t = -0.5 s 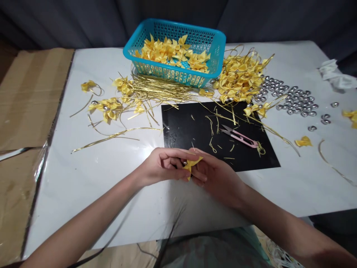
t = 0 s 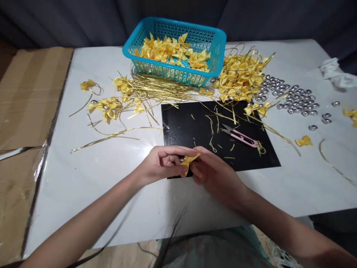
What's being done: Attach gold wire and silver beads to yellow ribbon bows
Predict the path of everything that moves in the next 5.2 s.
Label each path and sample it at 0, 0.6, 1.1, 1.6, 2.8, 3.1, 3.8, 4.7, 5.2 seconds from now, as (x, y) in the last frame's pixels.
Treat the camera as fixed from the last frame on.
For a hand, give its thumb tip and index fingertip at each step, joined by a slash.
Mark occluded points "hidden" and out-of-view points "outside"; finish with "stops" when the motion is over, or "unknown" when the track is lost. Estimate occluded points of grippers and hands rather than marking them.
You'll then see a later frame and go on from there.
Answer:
yellow ribbon bow with silver bead: (189, 162) (189, 163) (190, 159) (188, 153) stops
thin gold thread with needle: hidden hidden hidden hidden (214, 151) (232, 155) hidden hidden hidden
left hand: (188, 171)/(196, 155) (189, 173)/(197, 156) (187, 168)/(196, 152) (193, 158)/(192, 159) (186, 149)/(182, 143) (187, 151)/(185, 146) (190, 156)/(186, 154) (189, 150)/(187, 151) (188, 152)/(189, 153)
right hand: (196, 150)/(197, 159) (187, 165)/(181, 162) (193, 159)/(194, 163) (195, 161)/(189, 156) (229, 146)/(214, 147) (274, 117)/(268, 113) (193, 150)/(197, 157) (190, 156)/(193, 161) (185, 155)/(192, 162)

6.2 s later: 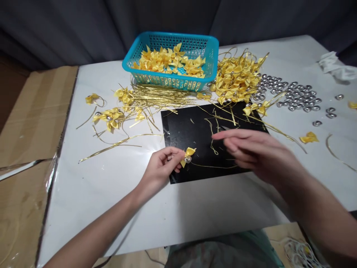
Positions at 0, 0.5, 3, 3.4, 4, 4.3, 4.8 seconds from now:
thin gold thread with needle: (218, 167) hidden hidden (210, 172) (200, 170) (196, 169) (190, 168)
left hand: (186, 153)/(185, 158) (186, 153)/(184, 159) (190, 162)/(187, 164) (190, 161)/(186, 163) (189, 164)/(188, 166) (190, 162)/(187, 166) (191, 165)/(189, 171)

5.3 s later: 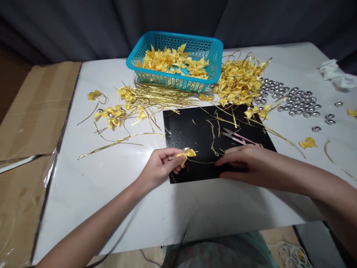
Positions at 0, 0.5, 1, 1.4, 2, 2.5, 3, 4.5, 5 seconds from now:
yellow ribbon bow with silver bead: (187, 154) (183, 154) (186, 159) (185, 155) (190, 154) (189, 158) (189, 158) (191, 160) (183, 149)
thin gold thread with needle: (205, 162) (213, 156) (195, 163) (193, 161) hidden hidden hidden hidden (190, 155)
left hand: (188, 157)/(188, 161) (185, 155)/(187, 151) (190, 153)/(187, 152) (188, 155)/(180, 151) (188, 163)/(185, 156) (188, 157)/(182, 150) (186, 157)/(176, 156) (187, 157)/(188, 161) (181, 146)/(180, 150)
right hand: (221, 173)/(215, 170) (232, 161)/(221, 152) (188, 156)/(192, 163) (195, 167)/(196, 173) (179, 158)/(195, 169) (187, 162)/(198, 166) (190, 159)/(211, 164) (189, 159)/(201, 169) (195, 158)/(202, 168)

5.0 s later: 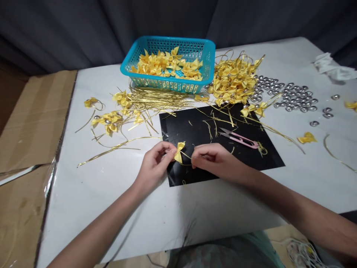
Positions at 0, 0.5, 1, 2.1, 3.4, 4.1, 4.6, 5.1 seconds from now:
yellow ribbon bow with silver bead: (179, 152) (177, 151) (176, 152) (183, 156) (184, 158) (186, 159) (187, 168) (182, 163)
thin gold thread with needle: (187, 158) (196, 154) (204, 160) (186, 166) (197, 146) (196, 150) (193, 158) (197, 171)
left hand: (178, 149)/(177, 153) (176, 148)/(177, 148) (175, 149)/(177, 150) (183, 159)/(181, 154) (183, 159)/(183, 157) (183, 158)/(183, 151) (187, 165)/(193, 161) (188, 167)/(190, 160)
right hand: (192, 160)/(199, 170) (213, 152)/(206, 162) (226, 170)/(236, 181) (184, 158)/(189, 162) (204, 145)/(216, 157) (185, 166)/(205, 157) (189, 163)/(210, 167) (190, 158)/(212, 174)

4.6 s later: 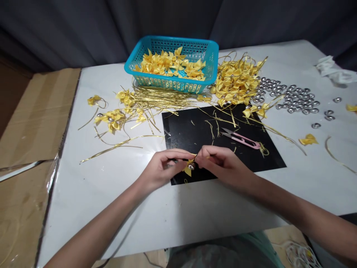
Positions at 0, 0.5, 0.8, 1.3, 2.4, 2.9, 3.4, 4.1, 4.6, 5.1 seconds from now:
yellow ribbon bow with silver bead: (189, 166) (184, 161) (188, 166) (188, 166) (187, 163) (187, 165) (186, 165) (182, 165) (179, 156) (175, 153)
thin gold thread with needle: (196, 156) (200, 169) (201, 171) (201, 168) (198, 154) (198, 155) (198, 160) (199, 169) (201, 140) (210, 150)
left hand: (189, 163)/(195, 159) (190, 166)/(192, 158) (187, 164)/(193, 159) (186, 167)/(194, 162) (189, 163)/(193, 156) (188, 161)/(190, 159) (192, 171)/(192, 162) (190, 170)/(192, 166) (188, 156)/(189, 149) (183, 153)/(181, 147)
right hand: (192, 161)/(213, 165) (193, 156)/(214, 173) (194, 156)/(214, 173) (194, 157)/(219, 166) (192, 160)/(212, 161) (190, 163)/(210, 162) (191, 164)/(206, 172) (194, 157)/(217, 172) (214, 128)/(206, 126) (217, 108)/(218, 115)

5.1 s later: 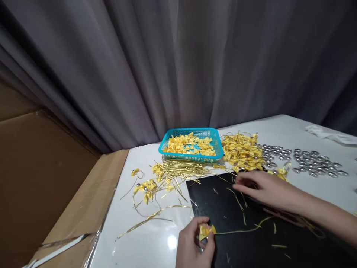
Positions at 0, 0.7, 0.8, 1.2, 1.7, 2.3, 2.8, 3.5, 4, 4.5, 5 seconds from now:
yellow ribbon bow with silver bead: (206, 232) (208, 232) (208, 232) (208, 232) (208, 231) (208, 231) (210, 235) (210, 235) (212, 234) (214, 233) (217, 235)
gold wire strip: hidden hidden hidden hidden hidden (184, 169) (207, 221) (210, 229) (216, 236) (222, 245) (224, 243)
left hand: (214, 233)/(210, 222) (206, 230)/(211, 231) (206, 230)/(211, 231) (207, 230)/(210, 231) (207, 230)/(210, 231) (204, 224)/(202, 216) (195, 210)/(196, 207) (194, 218)/(196, 234) (211, 253)/(206, 266) (223, 241)/(220, 242) (222, 241)/(217, 250)
right hand: (232, 182)/(236, 188) (182, 170)/(181, 165) (182, 170)/(182, 164) (182, 170)/(182, 164) (180, 166)/(179, 161) (186, 171)/(184, 170) (223, 232)/(217, 241) (224, 235)/(223, 236) (214, 244)/(214, 244) (222, 237)/(221, 238) (226, 241)/(221, 235)

